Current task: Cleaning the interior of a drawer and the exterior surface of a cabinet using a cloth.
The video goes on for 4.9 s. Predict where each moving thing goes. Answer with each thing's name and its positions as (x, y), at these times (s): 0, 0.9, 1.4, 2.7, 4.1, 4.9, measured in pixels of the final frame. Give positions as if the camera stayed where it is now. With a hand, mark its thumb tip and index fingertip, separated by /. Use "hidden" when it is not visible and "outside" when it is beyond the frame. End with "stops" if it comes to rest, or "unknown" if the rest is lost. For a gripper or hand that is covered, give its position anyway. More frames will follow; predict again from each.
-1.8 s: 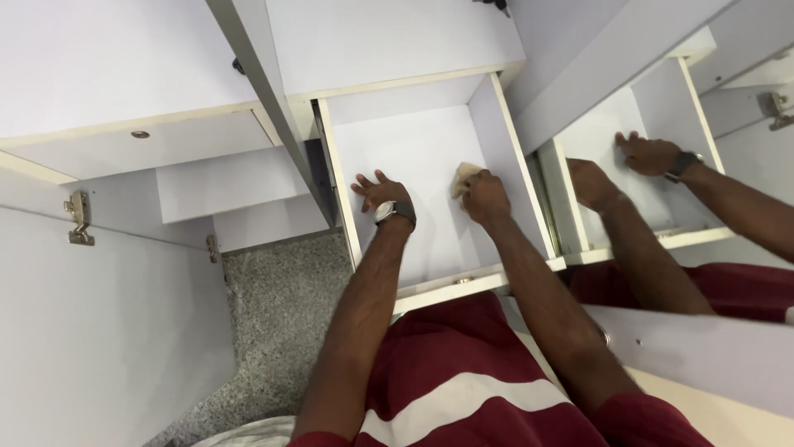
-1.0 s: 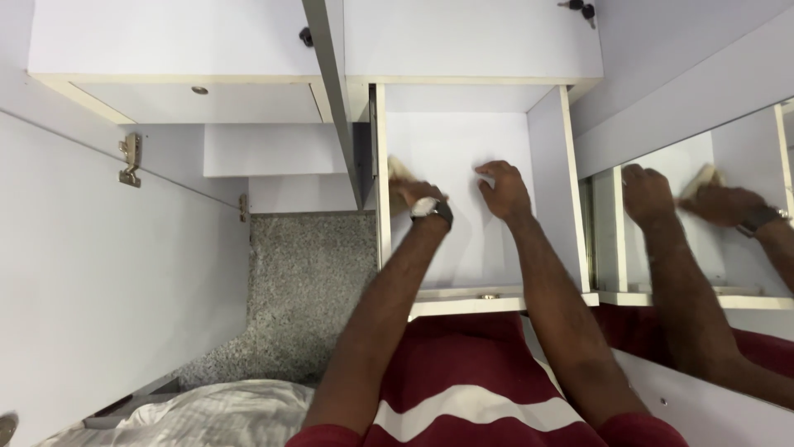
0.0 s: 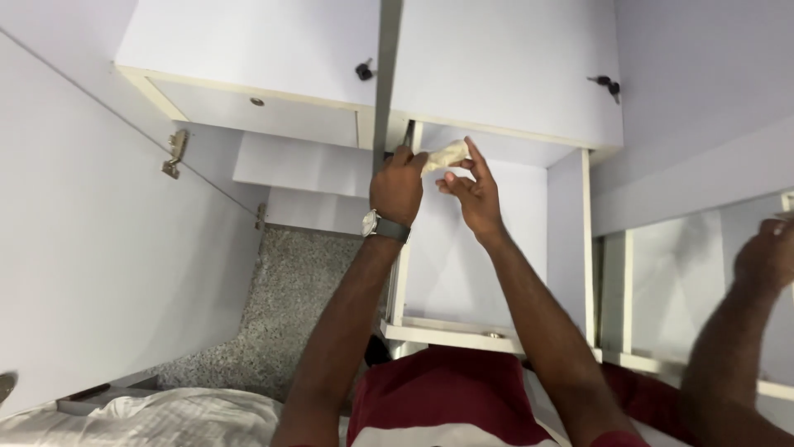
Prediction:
beige cleaning cloth: (445, 156) (404, 215) (394, 263) (533, 331) hidden (516, 201)
left hand: (414, 170)/(425, 159) (387, 250)/(399, 237) (390, 295)/(393, 280) (515, 353)/(521, 345) (458, 262)/(453, 258) (496, 225)/(502, 213)
right hand: (449, 176)/(467, 140) (399, 231)/(400, 222) (389, 276)/(389, 260) (535, 356)/(541, 342) (471, 277)/(471, 265) (526, 221)/(522, 212)

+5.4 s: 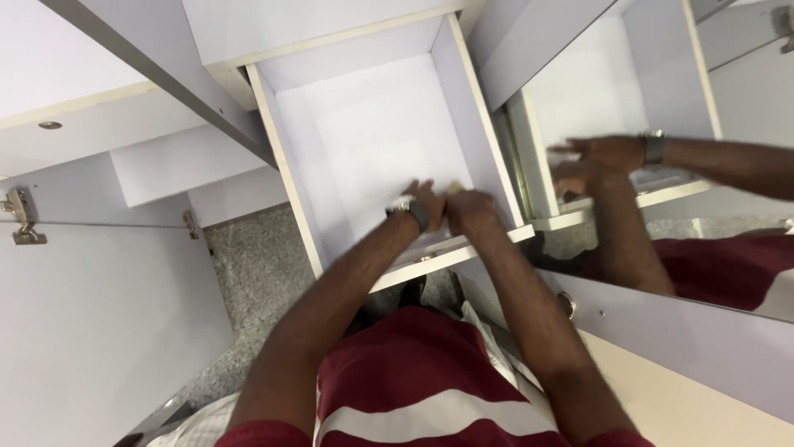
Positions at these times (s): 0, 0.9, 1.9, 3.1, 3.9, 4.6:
beige cleaning cloth: (453, 190) hidden hidden hidden hidden (393, 308)
left hand: (443, 219)/(444, 198) (381, 219)/(371, 198) (370, 275)/(372, 265) (364, 221)/(366, 223) (373, 256)/(368, 248) (364, 307)/(389, 306)
right hand: (454, 223)/(453, 214) (387, 251)/(380, 251) (380, 282)/(377, 275) (382, 221)/(368, 214) (374, 257)/(368, 243) (399, 293)/(397, 297)

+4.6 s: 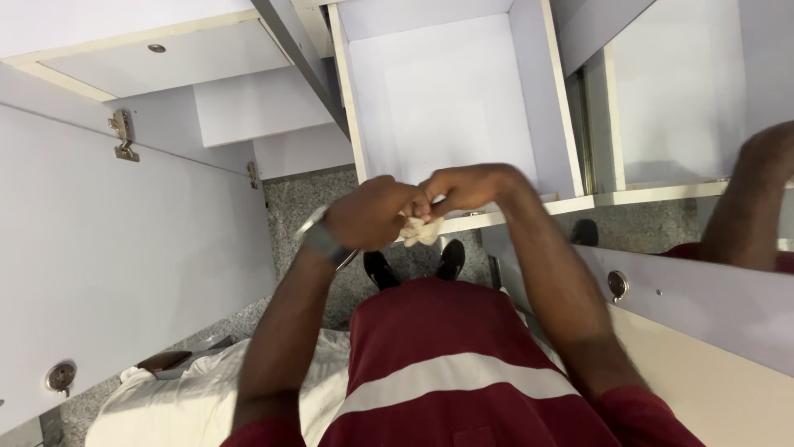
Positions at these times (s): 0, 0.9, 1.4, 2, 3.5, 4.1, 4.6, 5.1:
beige cleaning cloth: (419, 230) (500, 204) (502, 205) (463, 209) hidden hidden hidden (470, 203)
left hand: (393, 221)/(417, 224) (499, 233)/(506, 228) (496, 237)/(504, 230) (459, 232)/(464, 231) (493, 31)/(512, 8) (493, 87)/(508, 82) (504, 154)/(513, 152) (462, 220)/(463, 223)
right hand: (427, 217)/(424, 224) (518, 233)/(513, 225) (522, 229)/(518, 220) (484, 232)/(476, 225) (509, 27)/(509, 18) (493, 111)/(498, 106) (503, 170)/(505, 167) (492, 224)/(484, 220)

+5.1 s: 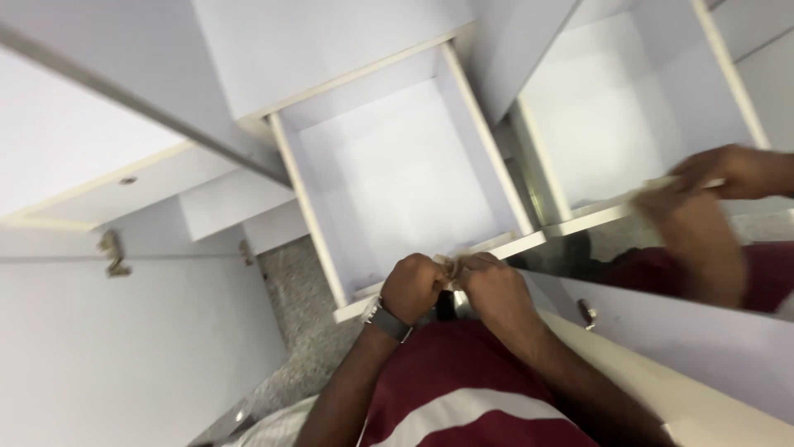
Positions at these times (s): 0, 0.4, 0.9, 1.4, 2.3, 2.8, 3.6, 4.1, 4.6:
beige cleaning cloth: (447, 264) (409, 289) (401, 302) (413, 250) (383, 209) (388, 177) (367, 121) (282, 3) (280, 15)
white wooden drawer: (397, 180) (397, 180) (397, 180) (377, 197) (384, 105) (383, 87) (377, 55) (365, 65) (365, 65)
left hand: (443, 282)/(445, 285) (411, 316)/(422, 303) (412, 332)/(411, 323) (411, 276)/(412, 270) (373, 219)/(333, 200) (372, 177)/(323, 148) (353, 123)/(298, 99) (347, 61)/outside (341, 82)/(316, 33)
right hand: (472, 282)/(463, 278) (437, 308)/(423, 296) (427, 322)/(419, 314) (424, 271)/(417, 267) (409, 191)/(454, 148) (392, 138)/(442, 103) (373, 92)/(418, 46) outside (387, 33)/(391, 40)

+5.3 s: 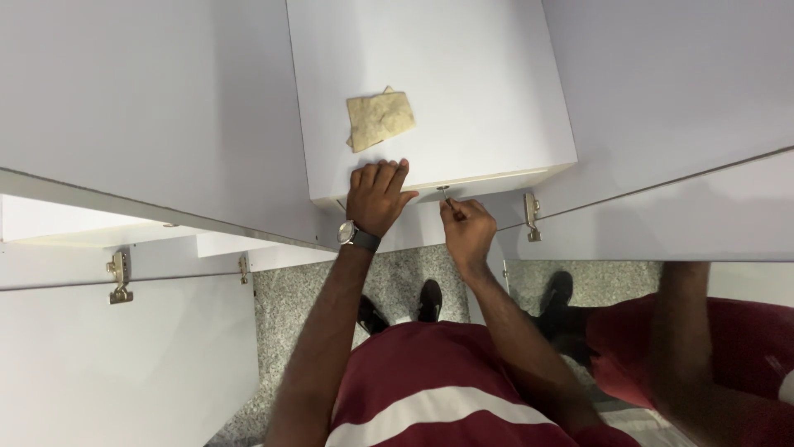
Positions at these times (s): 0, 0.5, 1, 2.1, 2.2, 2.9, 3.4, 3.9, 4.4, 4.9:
beige cleaning cloth: (380, 118) (380, 118) (380, 118) (380, 118) (380, 118) (391, 109) (409, 139) (424, 130) (425, 110) (420, 80)
bunch of black-headed keys: (452, 206) (447, 199) (450, 202) (443, 198) (441, 204) (555, 116) (542, 111) stops
left hand: (414, 196)/(404, 162) (414, 198)/(404, 165) (416, 196)/(407, 163) (418, 192)/(407, 160) (418, 192)/(407, 159) (401, 138)/(382, 115) (404, 139)/(381, 116) (400, 115)/(391, 105) (443, 153)/(426, 114) (443, 116)/(430, 82)
right hand: (443, 204)/(447, 202) (436, 198)/(441, 196) (449, 193)/(443, 201) (441, 198)/(446, 205) (442, 200)/(446, 210) (523, 124)/(547, 105) (415, 139)/(422, 125) (436, 121)/(439, 126) (445, 142)/(429, 110) (435, 106)/(433, 68)

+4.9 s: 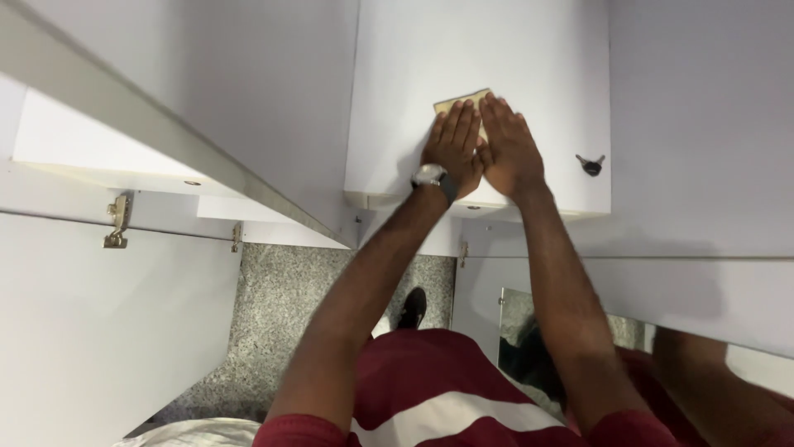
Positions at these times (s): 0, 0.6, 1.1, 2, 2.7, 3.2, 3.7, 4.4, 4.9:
beige cleaning cloth: (463, 106) (423, 155) (429, 160) (377, 161) (495, 173) (508, 189) (502, 193) (393, 287) (319, 342)
left hand: (480, 148)/(474, 111) (460, 201)/(437, 158) (470, 231)/(438, 165) (423, 249)/(361, 181) (530, 250)/(496, 176) (543, 252)/(500, 211) (514, 230)/(496, 204) (389, 331)/(382, 307) (317, 348)/(313, 331)
right hand: (476, 138)/(482, 100) (453, 189)/(437, 154) (452, 196)/(443, 159) (376, 196)/(348, 170) (414, 234)/(414, 199) (504, 224)/(502, 204) (508, 219)/(515, 191) (398, 298)/(399, 282) (326, 350)/(322, 329)

